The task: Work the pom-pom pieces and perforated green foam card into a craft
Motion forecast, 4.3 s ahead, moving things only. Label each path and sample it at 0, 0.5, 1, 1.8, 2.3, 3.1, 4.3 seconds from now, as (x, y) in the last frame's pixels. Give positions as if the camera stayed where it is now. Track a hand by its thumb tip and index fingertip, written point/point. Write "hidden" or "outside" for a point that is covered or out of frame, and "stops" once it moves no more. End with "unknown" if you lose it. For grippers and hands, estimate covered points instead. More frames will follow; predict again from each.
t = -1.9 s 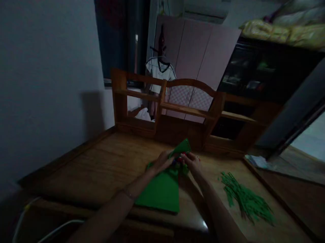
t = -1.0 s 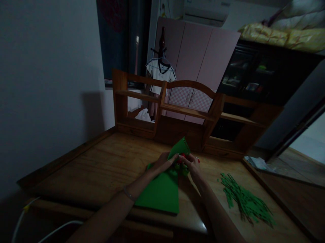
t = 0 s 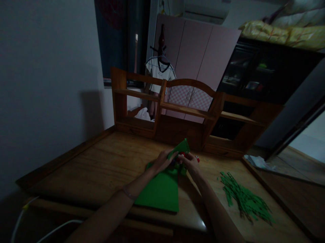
small red craft punch: (181, 156) (182, 156) (182, 157) (181, 157) (181, 156) (181, 156) (190, 155)
left hand: (178, 153)/(179, 156) (176, 152)/(177, 154) (178, 153)/(179, 156) (178, 153)/(178, 157) (177, 152)/(178, 152) (176, 151)/(177, 155) (173, 148)/(174, 152)
right hand: (180, 156)/(180, 154) (180, 157)/(179, 155) (182, 156)/(182, 155) (180, 158)/(179, 156) (180, 158)/(179, 154) (180, 156)/(180, 156) (192, 150)/(190, 158)

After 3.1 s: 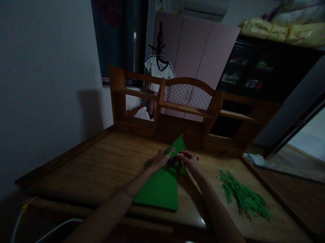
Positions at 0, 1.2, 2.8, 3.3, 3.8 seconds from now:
small red craft punch: (181, 155) (189, 154) (181, 153) stops
right hand: (180, 155)/(179, 154) (191, 148)/(190, 156) (181, 156)/(180, 154) stops

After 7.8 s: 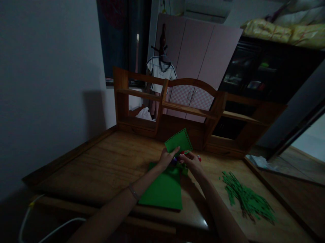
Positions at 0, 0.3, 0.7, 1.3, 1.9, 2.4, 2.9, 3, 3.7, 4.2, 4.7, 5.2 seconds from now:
small red craft punch: (182, 155) (182, 154) (184, 153) (186, 151) (187, 151) stops
left hand: (179, 149)/(178, 146) (178, 148)/(177, 145) (175, 144)/(173, 143) stops
right hand: (181, 156)/(182, 155) (182, 155)/(183, 154) (183, 153)/(183, 154) (189, 151)/(186, 151) (191, 149)/(187, 151) (192, 149)/(188, 150) stops

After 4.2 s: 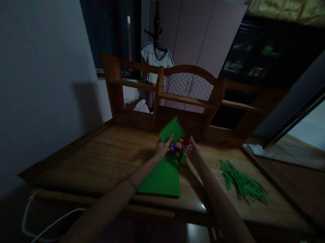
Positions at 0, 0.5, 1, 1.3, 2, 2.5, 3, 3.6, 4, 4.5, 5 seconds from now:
right hand: (191, 138)/(185, 140) (191, 138)/(186, 140) (191, 137)/(186, 140) (192, 137)/(187, 140) (194, 137)/(187, 141) (194, 137)/(187, 141) (192, 138)/(188, 140) (188, 141)/(187, 139) stops

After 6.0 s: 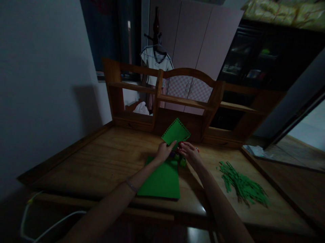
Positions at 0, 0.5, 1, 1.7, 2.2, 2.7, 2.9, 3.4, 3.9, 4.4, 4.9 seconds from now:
green card with perforated edges: (176, 133) (177, 133) (179, 135) (181, 138) (179, 135) (181, 138) (182, 138) (180, 136) (181, 140) (178, 136) (176, 135)
right hand: (183, 145)/(183, 144) (181, 147)/(181, 147) (180, 147)/(180, 146) (180, 147)/(179, 148) (180, 146)/(181, 150) (179, 148)/(179, 151) (179, 147)/(179, 150) (179, 147)/(179, 151) (179, 150)/(180, 154) (179, 150)/(181, 154) (179, 149)/(180, 151)

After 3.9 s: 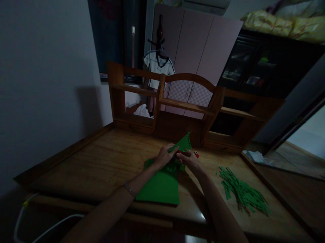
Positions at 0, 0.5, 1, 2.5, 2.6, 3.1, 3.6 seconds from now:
green card with perforated edges: (181, 144) (178, 140) (176, 138) (171, 136) (172, 136) (173, 136) (171, 137)
small red craft punch: (179, 154) (179, 154) (180, 152) (183, 149) stops
left hand: (179, 148)/(179, 150) (178, 147)/(178, 146) (177, 146)/(177, 144) (173, 143)/(174, 142) (173, 143)/(174, 143) (174, 143)/(174, 143) (178, 147)/(176, 143)
right hand: (179, 154)/(180, 159) (179, 154)/(181, 159) (179, 153)/(180, 155) (185, 147)/(183, 148) (185, 147)/(183, 148) (187, 147)/(184, 147) (188, 146)/(185, 147)

